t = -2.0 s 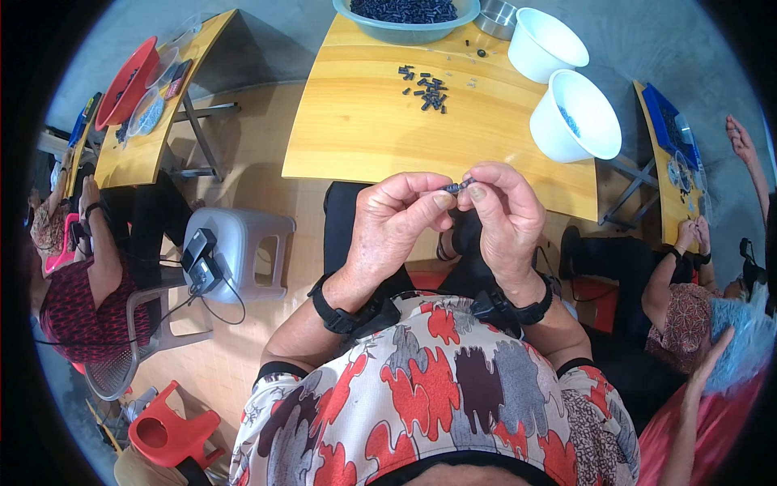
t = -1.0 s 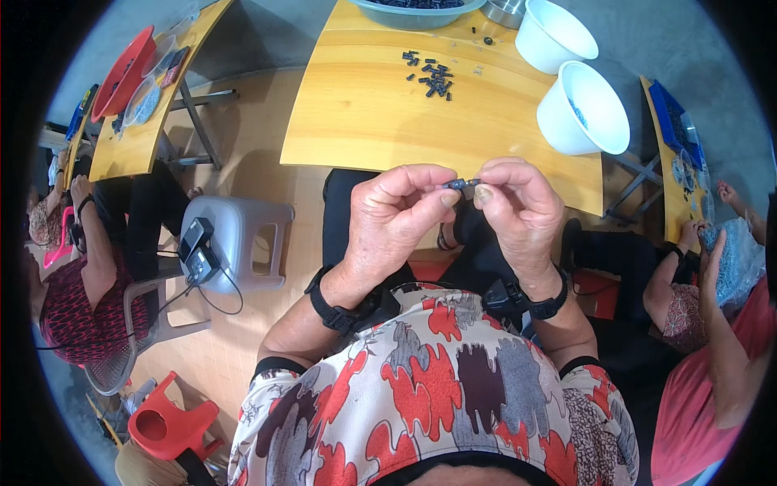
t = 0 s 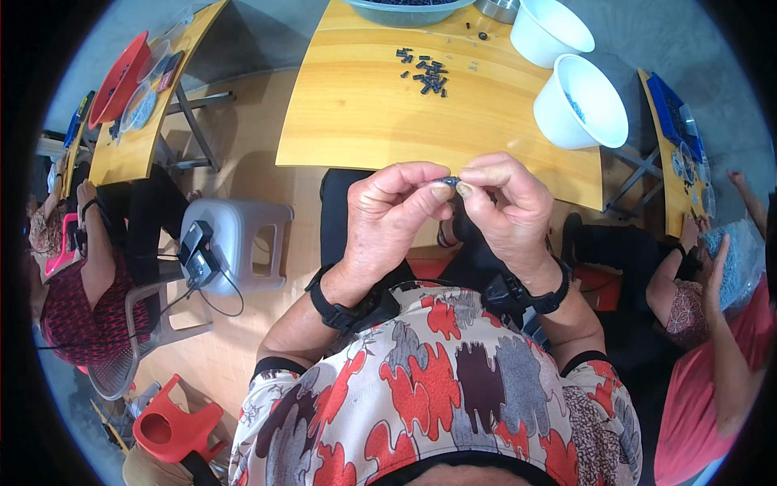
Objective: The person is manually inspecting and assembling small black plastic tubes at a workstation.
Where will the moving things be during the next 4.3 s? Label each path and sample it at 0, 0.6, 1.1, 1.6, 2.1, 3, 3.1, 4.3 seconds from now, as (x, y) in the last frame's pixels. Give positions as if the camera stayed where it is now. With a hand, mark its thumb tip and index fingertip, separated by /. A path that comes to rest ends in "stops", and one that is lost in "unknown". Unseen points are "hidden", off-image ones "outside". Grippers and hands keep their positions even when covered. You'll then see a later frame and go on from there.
black plastic tube: (447, 182) (443, 169) (446, 172) (448, 165) (451, 157) hidden hidden (586, 100)
left hand: (438, 192)/(443, 176) (432, 177)/(436, 165) (439, 182)/(446, 173) (434, 170)/(441, 167) (437, 167)/(451, 150) (443, 178)/(457, 187) (444, 177)/(456, 186) (434, 161)/(448, 161)
right hand: (466, 183)/(468, 180) (447, 186)/(458, 159) (438, 189)/(453, 161) (430, 184)/(444, 162) (446, 171)/(460, 147) (445, 184)/(452, 170) (446, 184)/(452, 171) (576, 109)/(592, 95)

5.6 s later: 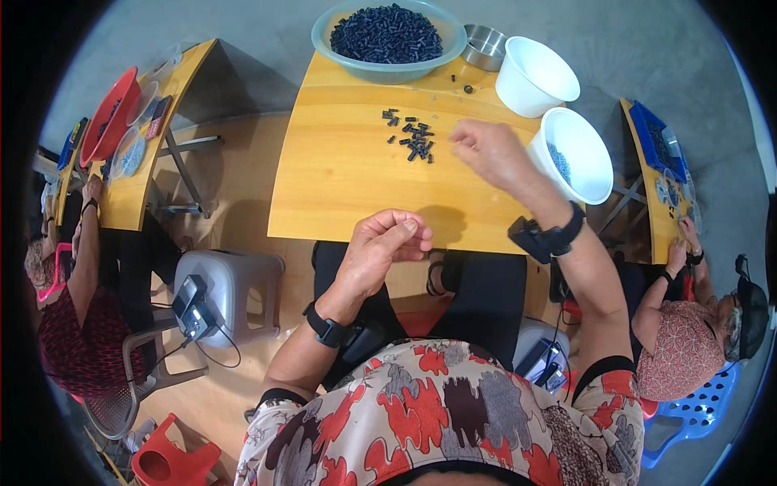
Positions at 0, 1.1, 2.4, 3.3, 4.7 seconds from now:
black plastic tube: hidden hidden (419, 194) (420, 211) (414, 214)
small metal terminal: hidden hidden (447, 182) (441, 165) (441, 165)
left hand: (409, 224)/(418, 226) (409, 152)/(400, 147) (409, 199)/(419, 190) (414, 217)/(421, 208) (409, 219)/(415, 211)
right hand: (455, 151)/(455, 141) (449, 168)/(451, 164) (451, 186)/(448, 180) (463, 141)/(466, 124) (541, 182)/(542, 170)

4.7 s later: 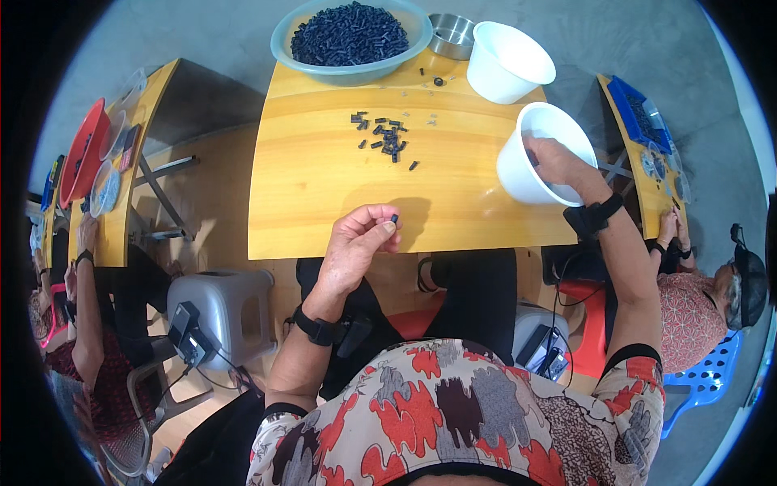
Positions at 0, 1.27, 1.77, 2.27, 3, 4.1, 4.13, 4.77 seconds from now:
black plastic tube: (393, 220) (395, 219) (394, 219) (396, 221) (388, 218) (414, 233) (417, 236) (456, 283)
small clear plastic insert: hidden hidden hidden hidden (444, 205) (444, 219) (445, 221) (465, 275)
left hand: (388, 225)/(394, 216) (389, 227)/(397, 216) (388, 226)/(396, 215) (388, 227)/(396, 217) (381, 226)/(387, 215) (407, 243)/(413, 224) (410, 245)/(416, 227) (443, 294)/(457, 273)
right hand: (523, 170)/(523, 157) (449, 137)/(444, 132) (463, 133)/(457, 129) (460, 169)/(457, 162) (450, 210)/(455, 204) (449, 225)/(449, 215) (449, 227)/(450, 217) (467, 276)/(476, 271)

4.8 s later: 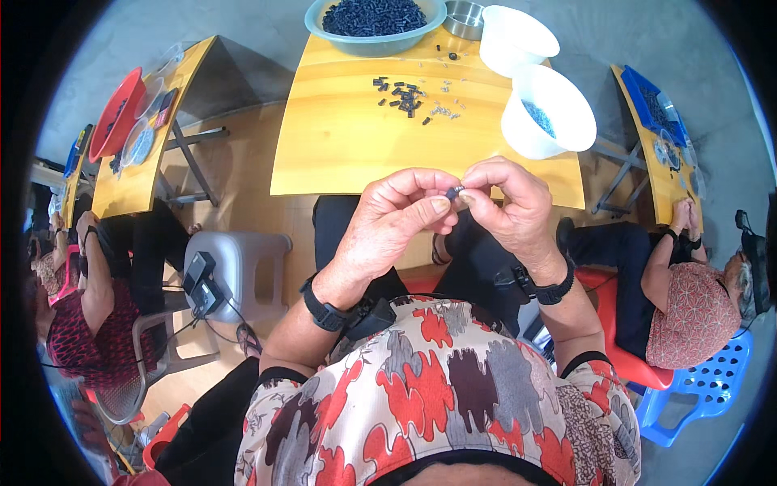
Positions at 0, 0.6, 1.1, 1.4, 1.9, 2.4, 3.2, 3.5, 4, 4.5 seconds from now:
black plastic tube: (452, 194) (450, 202) (450, 201) (445, 199) (448, 203) (447, 207) (449, 209) (445, 207) (444, 204) (433, 196)
small clear plastic insert: (460, 188) (465, 196) (470, 190) (479, 181) (479, 179) (453, 201) (456, 205) (453, 203) stops
left hand: (439, 202)/(453, 187) (439, 210)/(452, 193) (438, 209)/(451, 192) (435, 206)/(448, 190) (436, 213)/(446, 194) (439, 215)/(443, 197) (436, 218)/(442, 201) (434, 215)/(441, 198) (433, 213)/(440, 192) (426, 201)/(437, 189)
right hand: (462, 191)/(470, 185) (471, 200)/(480, 196) (475, 194)/(470, 184) (492, 182)/(473, 174) (491, 181)/(475, 170) (462, 199)/(452, 194) (458, 207)/(452, 201) (459, 205)/(453, 198) (459, 198)/(450, 192) (457, 204)/(452, 198)

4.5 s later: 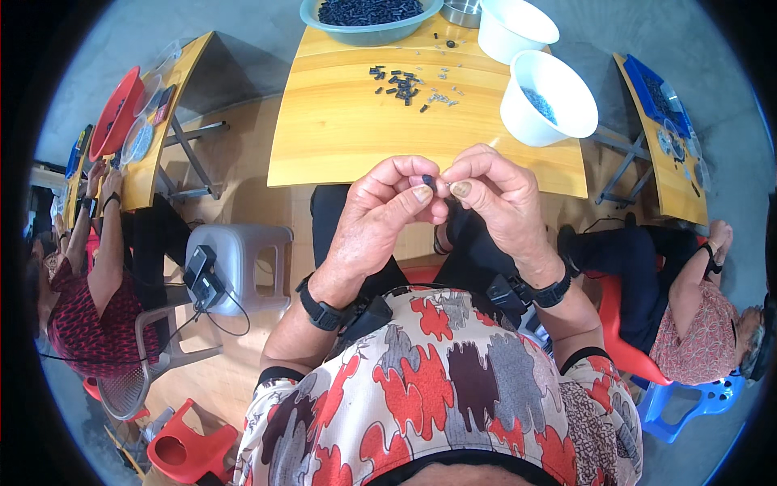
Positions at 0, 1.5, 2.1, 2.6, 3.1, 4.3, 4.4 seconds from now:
black plastic tube: (427, 181) (432, 183) (433, 182) (425, 178) (407, 175) (400, 170) (401, 171)
small metal terminal: (424, 108) (424, 108) (424, 108) (424, 108) (424, 108) (413, 158) (414, 161)
left hand: (420, 186)/(432, 174) (424, 192)/(432, 178) (424, 189)/(433, 178) (415, 187)/(425, 174) (400, 184)/(408, 174) (392, 180)/(399, 168) (393, 182)/(400, 170)
right hand: (453, 189)/(447, 183) (447, 180)/(441, 175) (444, 180)/(436, 173) (436, 181)/(433, 171) (430, 153)/(428, 144) (426, 156)/(423, 151) (427, 158)/(424, 153)

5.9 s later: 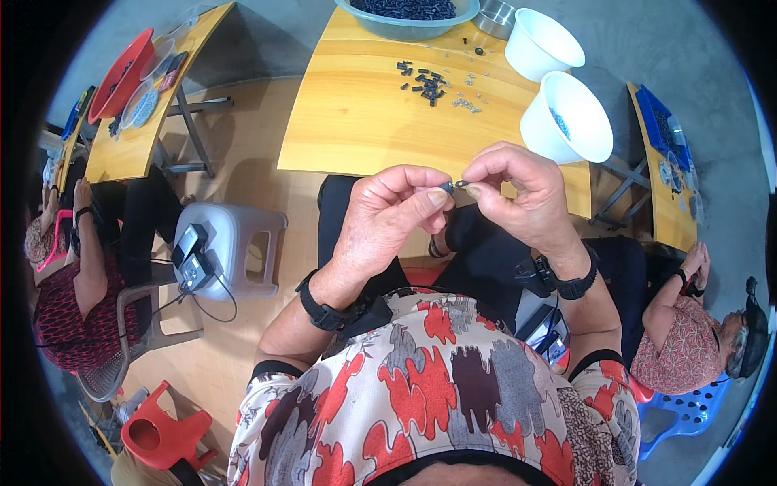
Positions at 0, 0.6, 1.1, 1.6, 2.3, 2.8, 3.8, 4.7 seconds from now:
left hand: (435, 194)/(445, 185) (446, 198)/(456, 191) (445, 195)/(458, 188) (446, 195)/(459, 188) (445, 203)/(458, 196) (447, 194)/(461, 195) (448, 202)/(458, 205) (455, 187)/(468, 193)
right hand: (476, 185)/(472, 177) (469, 185)/(460, 177) (471, 186)/(465, 172) (469, 184)/(466, 172) (469, 186)/(465, 171) (474, 180)/(469, 168) (462, 193)/(460, 186) (452, 216)/(468, 172)

